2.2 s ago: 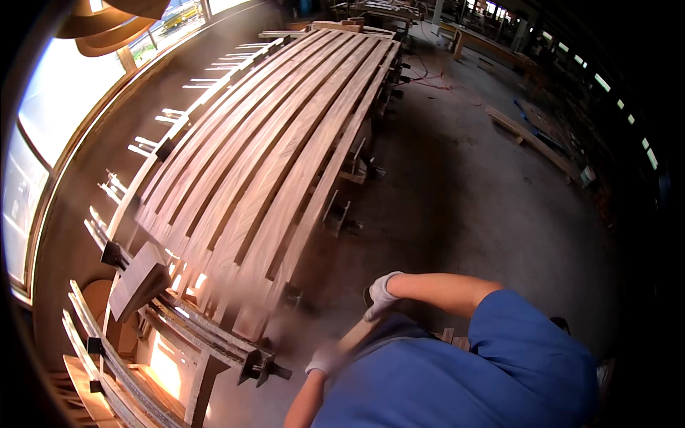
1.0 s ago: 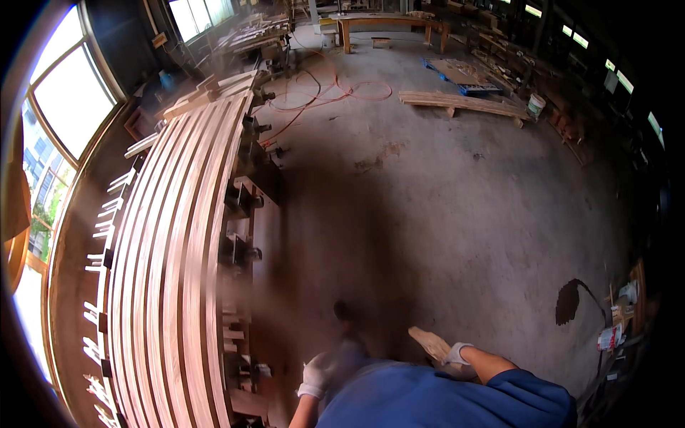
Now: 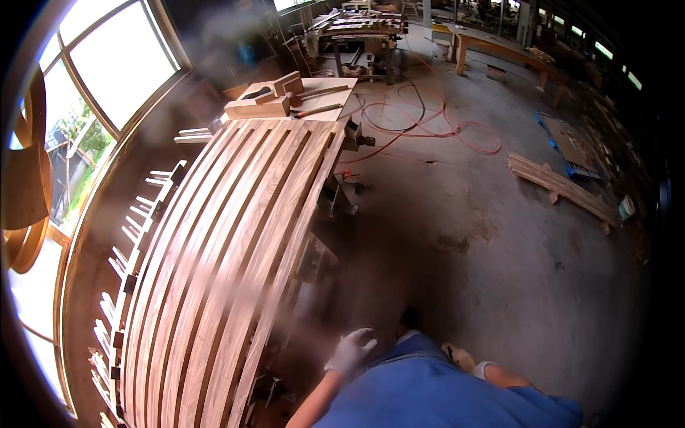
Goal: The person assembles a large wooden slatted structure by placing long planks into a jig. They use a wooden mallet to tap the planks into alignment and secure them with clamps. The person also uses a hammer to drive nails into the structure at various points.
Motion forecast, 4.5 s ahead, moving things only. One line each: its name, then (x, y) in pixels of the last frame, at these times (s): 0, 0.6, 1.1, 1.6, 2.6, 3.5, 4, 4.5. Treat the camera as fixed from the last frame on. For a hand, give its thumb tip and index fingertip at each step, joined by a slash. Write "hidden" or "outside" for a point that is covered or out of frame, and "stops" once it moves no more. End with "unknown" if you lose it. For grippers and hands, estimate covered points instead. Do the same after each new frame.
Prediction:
long wooden clamp handle with a center hole: (460, 357) (421, 199) (434, 175) (410, 121) (293, 157) (287, 143) stops
left hand: (377, 342)/(373, 333) (367, 217)/(359, 209) (354, 198)/(347, 200) (387, 148)/(376, 151) (307, 150)/(296, 164) (270, 160)/(264, 174) (272, 163)/(263, 174) (274, 156)/(267, 169)
right hand: (463, 376)/(476, 369) (445, 235)/(451, 225) (449, 207)/(454, 205) (432, 142)/(434, 141) (331, 151)/(328, 157) (299, 91)/(293, 85) (294, 83)/(293, 82) (290, 88)/(287, 87)

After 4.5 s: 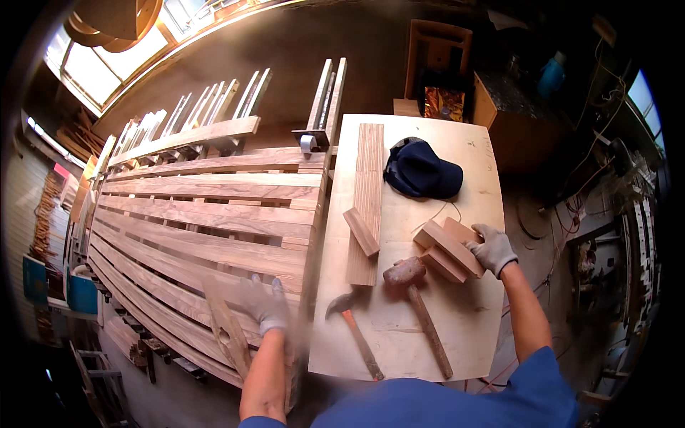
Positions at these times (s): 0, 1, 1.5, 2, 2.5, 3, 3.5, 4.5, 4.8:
short rectangular wooden block: (461, 233) (342, 125) (301, 131) (290, 128) (301, 142) stops
left hand: (277, 282)/(254, 279) (281, 282)/(258, 279) (285, 284)/(260, 280) (285, 285)/(260, 280) (285, 286)/(260, 281) (285, 287)/(260, 282) (279, 285)/(255, 280) (261, 324)/(219, 308) (252, 337)/(219, 325)
right hand: (468, 242)/(478, 225) (369, 131)/(371, 109) (319, 133)/(318, 121) (309, 132)/(307, 118) (315, 147)/(316, 131) (325, 142)/(320, 131) (369, 140)/(369, 127) (351, 404)/(351, 392) (341, 420)/(340, 408)

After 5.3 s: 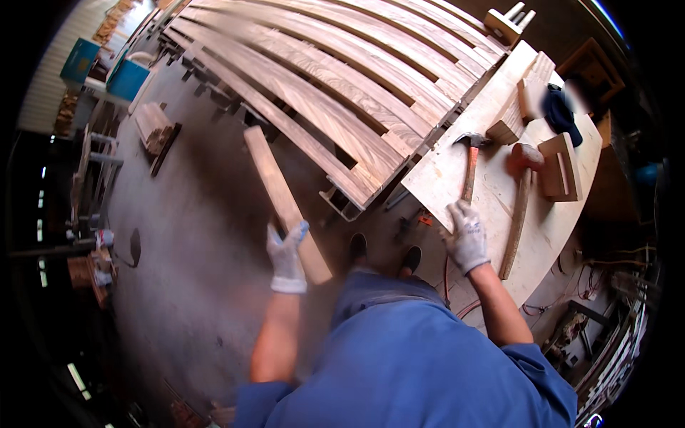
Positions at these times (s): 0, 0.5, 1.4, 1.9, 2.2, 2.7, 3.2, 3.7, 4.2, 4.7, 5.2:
long wooden clamp handle with a center hole: (287, 207) (324, 241) (313, 237) (321, 226) (322, 215) (328, 219) (324, 227) (324, 209) (336, 228) (339, 229) (327, 214)
left hand: (304, 224)/(285, 209) (323, 237)/(325, 237) (305, 216)/(321, 227) (317, 203)/(333, 218) (359, 255)/(359, 266) (273, 196)/(289, 198) (377, 280)/(371, 282) (282, 213)/(299, 215) (358, 244)/(369, 244) (283, 200)/(306, 193) (349, 235)/(380, 243)
right hand: (443, 231)/(452, 206) (467, 222)/(469, 193) (462, 225)/(466, 195) (462, 226)/(465, 195) (462, 226)/(466, 195) (461, 226)/(465, 195) (463, 224)/(467, 194) (462, 226)/(466, 195) (460, 220)/(461, 200) (453, 221)/(458, 197) (454, 216)/(458, 198)

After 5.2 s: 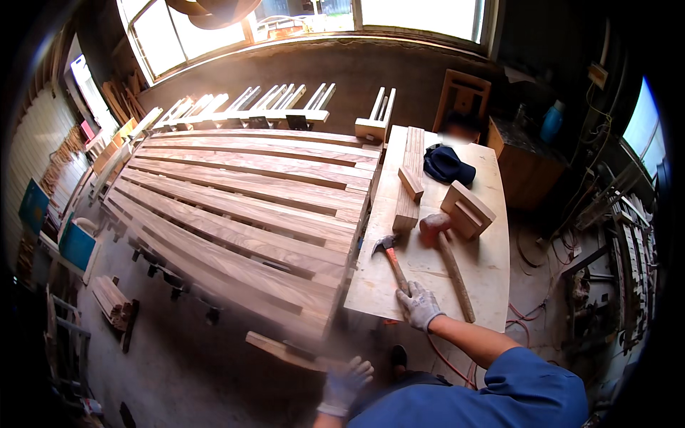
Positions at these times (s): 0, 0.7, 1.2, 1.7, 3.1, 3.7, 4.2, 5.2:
long wooden clamp handle with a center hole: (298, 355) (297, 357) (307, 365) (297, 355) (297, 359) (293, 355) (288, 354) (306, 351)
left hand: (323, 365)/(353, 359) (321, 369)/(329, 358) (292, 348)/(302, 339) (231, 328)/(247, 328) (372, 375)/(366, 380) (374, 372)/(364, 369) (350, 372)/(344, 367) (347, 298)/(340, 286)
right hand: (403, 307)/(399, 292) (406, 311)/(401, 291) (408, 307)/(402, 290) (407, 305)/(401, 290) (405, 313)/(399, 292) (403, 305)/(396, 291) (394, 279)/(391, 261) (395, 238)/(395, 231)

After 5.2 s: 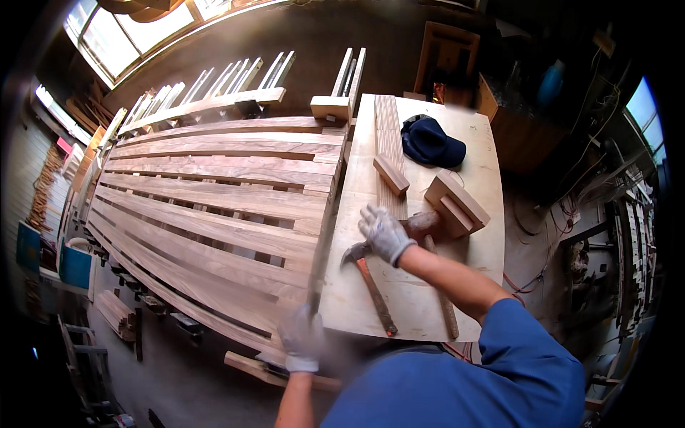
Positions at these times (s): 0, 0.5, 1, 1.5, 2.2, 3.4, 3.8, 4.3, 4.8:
claw hammer with orange-necked handle: (371, 289) (378, 274) (347, 184) (339, 187) (338, 165) (326, 167) (329, 168) (330, 174) (338, 180)
left hand: (317, 318)/(307, 307) (275, 243)/(249, 242) (279, 242)/(251, 242) unknown
right hand: (368, 241)/(367, 230) (382, 300)/(392, 297) (356, 223)/(362, 217) (350, 212)/(358, 215) (350, 196)/(359, 197) (341, 191)/(351, 194) (343, 192)/(353, 195) (339, 204)/(349, 205) (342, 210)/(353, 211)

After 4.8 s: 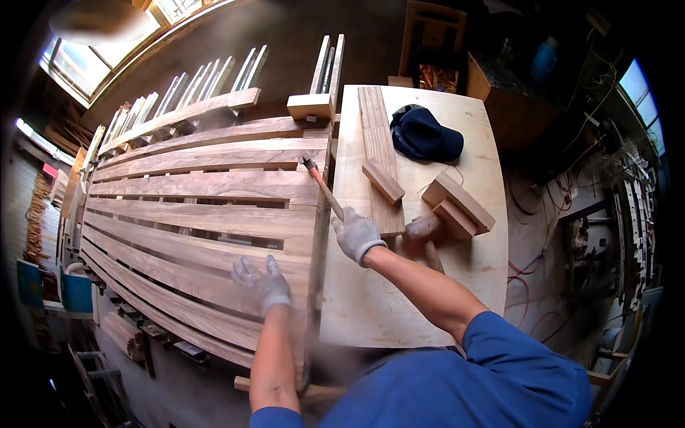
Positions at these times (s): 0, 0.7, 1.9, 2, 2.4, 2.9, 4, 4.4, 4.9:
claw hammer with orange-necked handle: (326, 193) (307, 192) (309, 188) (310, 190) (312, 192) (325, 149) (335, 141) (345, 137) (390, 274)
right hand: (335, 220)/(346, 219) (322, 222)/(332, 216) (322, 217)/(334, 215) (325, 220)/(337, 218) (325, 220)/(337, 219) (329, 177)/(338, 182) (336, 165)/(347, 169) (340, 165)/(347, 170) (398, 293)/(403, 290)

